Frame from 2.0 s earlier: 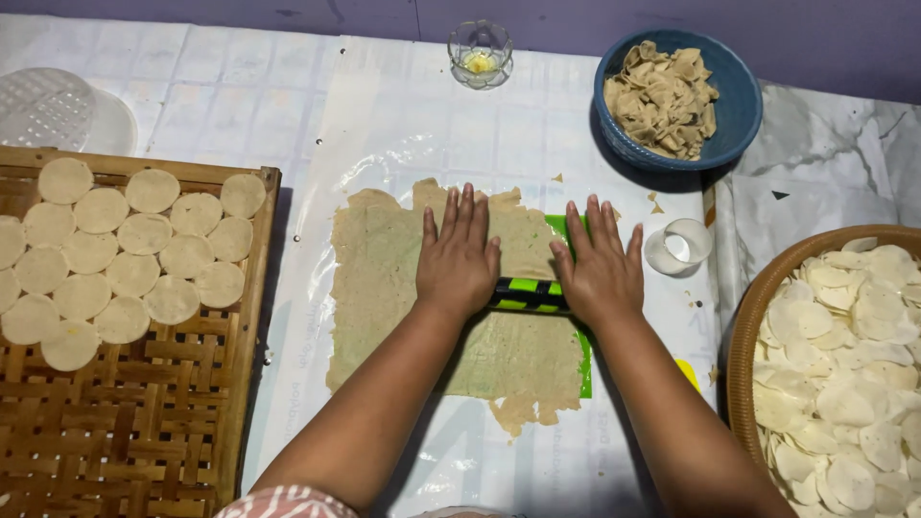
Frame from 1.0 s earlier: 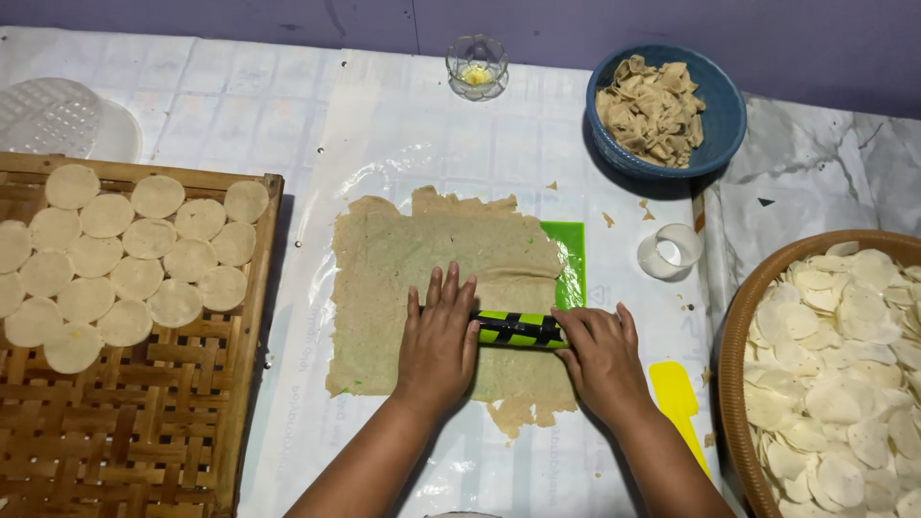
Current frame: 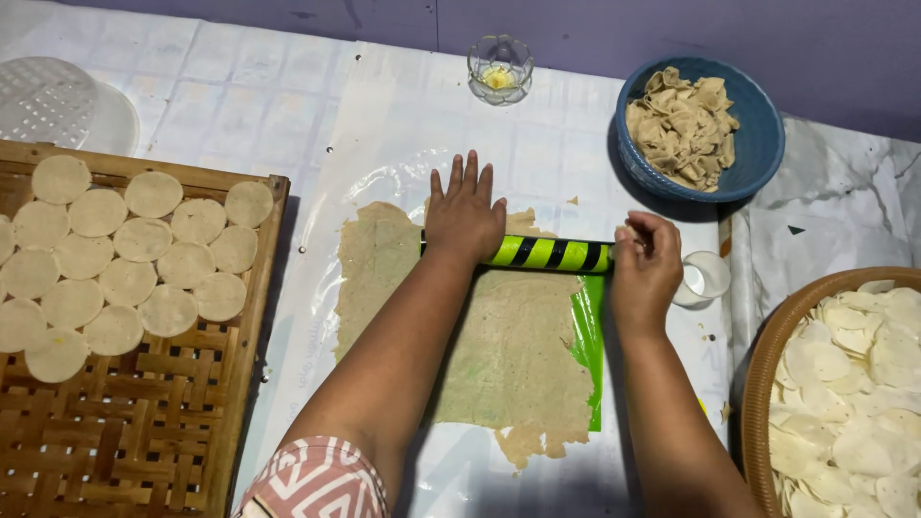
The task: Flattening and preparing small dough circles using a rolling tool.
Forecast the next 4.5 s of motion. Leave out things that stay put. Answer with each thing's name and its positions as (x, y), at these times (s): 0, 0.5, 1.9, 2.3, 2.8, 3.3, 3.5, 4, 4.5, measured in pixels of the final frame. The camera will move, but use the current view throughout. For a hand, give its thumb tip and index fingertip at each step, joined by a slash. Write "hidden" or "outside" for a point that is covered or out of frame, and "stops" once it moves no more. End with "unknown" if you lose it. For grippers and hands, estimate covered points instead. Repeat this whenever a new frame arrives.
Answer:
green and black striped rolling pin: (521, 252) (521, 249) (516, 279) (511, 227) (526, 230) stops
left hand: (503, 198)/(487, 169) (506, 193)/(487, 166) (479, 277)/(472, 235) (480, 175)/(466, 146) stops
right hand: (620, 235)/(629, 218) (589, 269)/(583, 249) (546, 289)/(575, 248) (548, 184)/(564, 163) (637, 160)/(654, 144) (677, 144)/(685, 140) (677, 154)/(681, 156) (659, 164)/(677, 152) (684, 174)/(667, 166)

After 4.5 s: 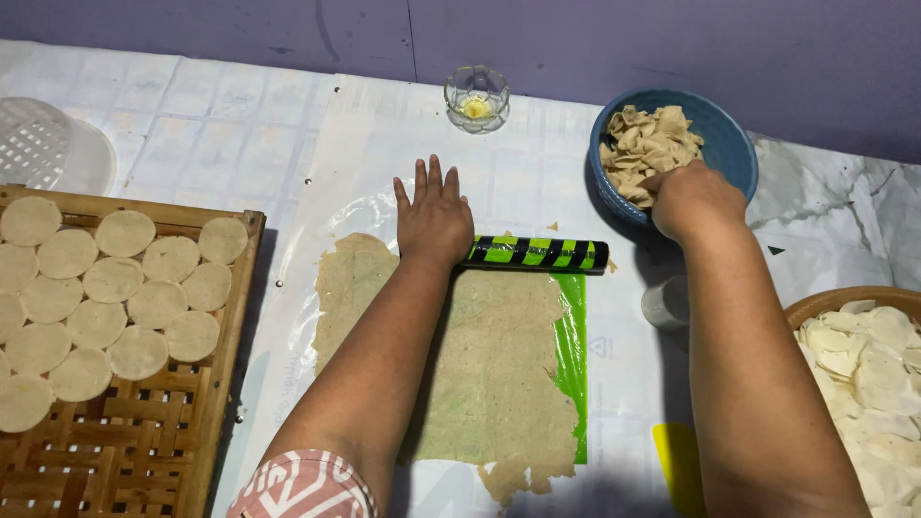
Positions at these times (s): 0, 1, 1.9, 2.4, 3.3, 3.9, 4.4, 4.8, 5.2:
green and black striped rolling pin: (514, 253) (515, 251) (503, 281) (536, 353) (532, 330) (529, 364) (526, 374) (523, 394) (529, 399)
crumpled lump of dough: hidden (653, 231) (558, 382) (558, 382) (558, 382) hidden hidden hidden hidden
left hand: (461, 198)/(451, 171) (466, 197)/(453, 173) (468, 296)/(468, 257) (522, 364)/(518, 315) (510, 284)/(501, 249) (504, 374)/(499, 322) (491, 325)/(475, 278) (486, 366)/(482, 318) (490, 384)/(488, 335)
right hand: (665, 196)/(648, 188) (662, 231)/(652, 213) (647, 330)/(646, 303) (583, 334)/(589, 306) (569, 281)/(590, 246) (561, 357)/(589, 313) (575, 315)/(590, 280) (573, 368)/(591, 326) (579, 381)/(595, 336)

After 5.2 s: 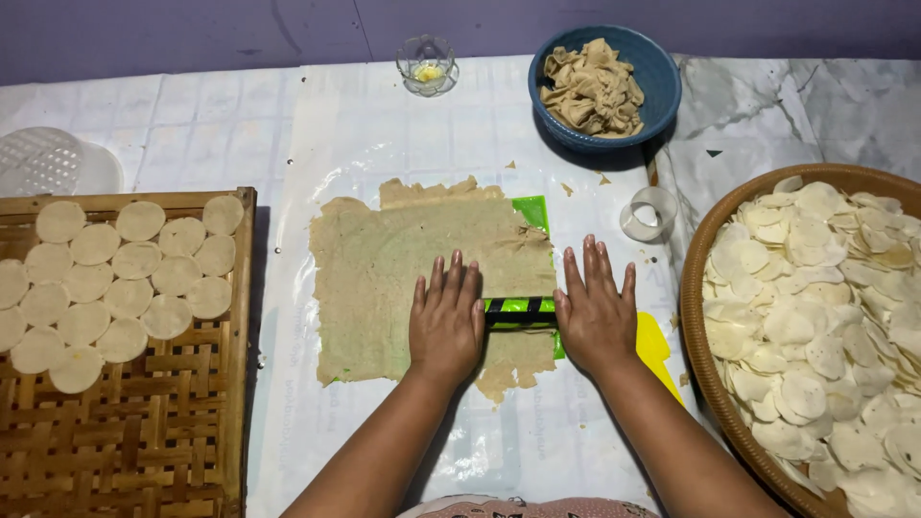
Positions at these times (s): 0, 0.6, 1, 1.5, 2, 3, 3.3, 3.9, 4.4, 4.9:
green and black striped rolling pin: (518, 311) (523, 338) (530, 328) (529, 340) (534, 360) (497, 245) (497, 243) (496, 237) (504, 256) (502, 223)
left hand: (482, 301)/(475, 264) (482, 313)/(472, 273) (493, 303)/(479, 266) (495, 330)/(476, 295) (503, 366)/(490, 321) (468, 219)/(458, 206) (465, 214)/(455, 194) (464, 205)/(452, 185) (475, 264)/(458, 227) (464, 176)/(454, 153)
right hand: (558, 287)/(567, 250) (554, 296)/(560, 260) (563, 289)/(574, 254) (563, 314)/(577, 280) (568, 347)/(580, 303) (524, 217)/(548, 198) (523, 208)/(547, 186) (521, 199)/(544, 174) (524, 266)/(554, 225) (521, 177)/(534, 161)

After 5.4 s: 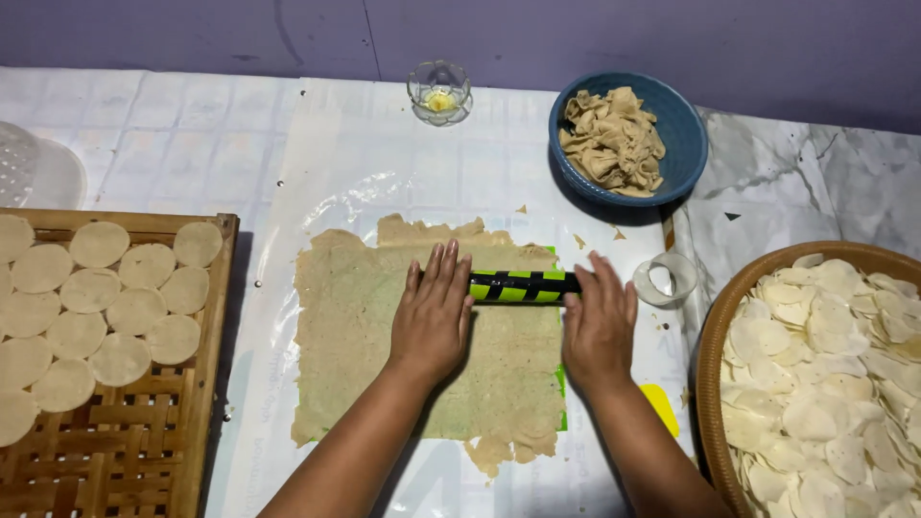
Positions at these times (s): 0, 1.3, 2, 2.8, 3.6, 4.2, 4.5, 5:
green and black striped rolling pin: (509, 286) (502, 278) (508, 260) (506, 272) (507, 332) (481, 363) (465, 372) (457, 361)
small dough scrap: hidden hidden hidden hidden hidden (677, 166) (593, 248) (546, 303)
left hand: (475, 298)/(470, 255) (480, 259)/(467, 219) (495, 232)/(479, 199) (490, 275)/(474, 231) (486, 347)/(469, 308) (460, 380)/(443, 338) (446, 392)/(426, 349) (440, 382)/(421, 341)
right hand: (571, 293)/(576, 268) (542, 300)/(536, 258) (538, 243)/(563, 206) (536, 281)/(568, 236) (652, 180)/(664, 175) (691, 169)/(678, 164) (611, 248)/(606, 241) (580, 292)/(573, 279)

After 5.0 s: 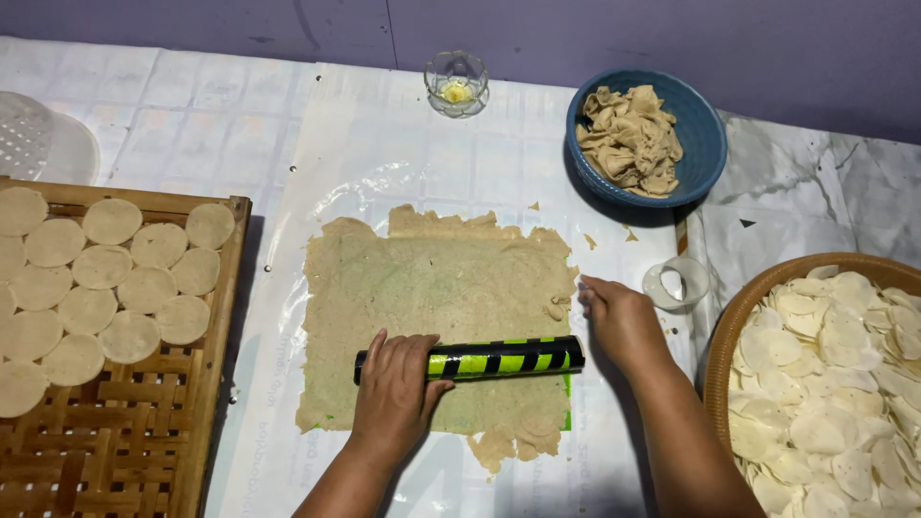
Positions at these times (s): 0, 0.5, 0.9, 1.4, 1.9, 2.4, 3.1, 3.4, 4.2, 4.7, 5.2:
green and black striped rolling pin: (469, 361) (511, 291) (512, 323) (513, 298) (510, 296) (519, 242) (523, 262) (523, 265) (519, 331) (513, 371) (514, 401)
left hand: (451, 381)/(434, 340) (505, 287)/(496, 251) (497, 333)/(490, 284) (508, 275)/(496, 235) (479, 306)/(490, 276) (516, 198)/(502, 176) (501, 226)/(499, 169) (497, 232)/(495, 181) (497, 281)/(477, 244) (483, 345)/(473, 301) (481, 360)/(462, 320)
right hand: (593, 297)/(586, 283) (572, 268)/(589, 249) (562, 336)/(594, 297) (563, 286)/(588, 249) (569, 331)/(570, 287) (570, 212)/(577, 196) (569, 282)/(581, 252) (574, 238)/(584, 214) (584, 285)/(598, 256) (558, 348)/(575, 311) (589, 347)/(605, 313)

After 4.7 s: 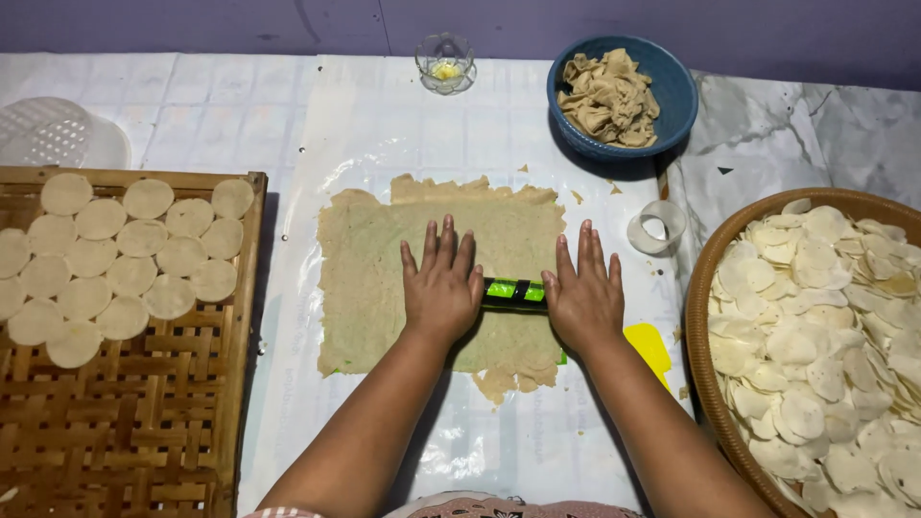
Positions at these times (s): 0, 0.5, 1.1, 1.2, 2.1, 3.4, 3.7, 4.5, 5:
green and black striped rolling pin: (509, 294) (511, 318) (508, 358) (509, 372) (491, 359) (482, 358) (481, 353) (487, 354) (494, 380)
small dough scrap: hidden hidden hidden hidden hidden hidden (416, 184) (520, 163) (563, 309)
left hand: (480, 270)/(470, 235) (477, 274)/(460, 249) (469, 338)/(464, 297) (469, 363)/(464, 319) (442, 380)/(442, 338) (450, 368)/(443, 332) (454, 364)/(448, 330) (459, 371)/(442, 332) (455, 389)/(451, 354)
right hand: (547, 268)/(562, 239) (573, 261)/(588, 238) (555, 333)/(569, 296) (552, 358)/(569, 316) (525, 372)/(560, 333) (516, 271)/(517, 268) (431, 183)/(433, 179) (528, 166)/(531, 163) (561, 313)/(573, 313)

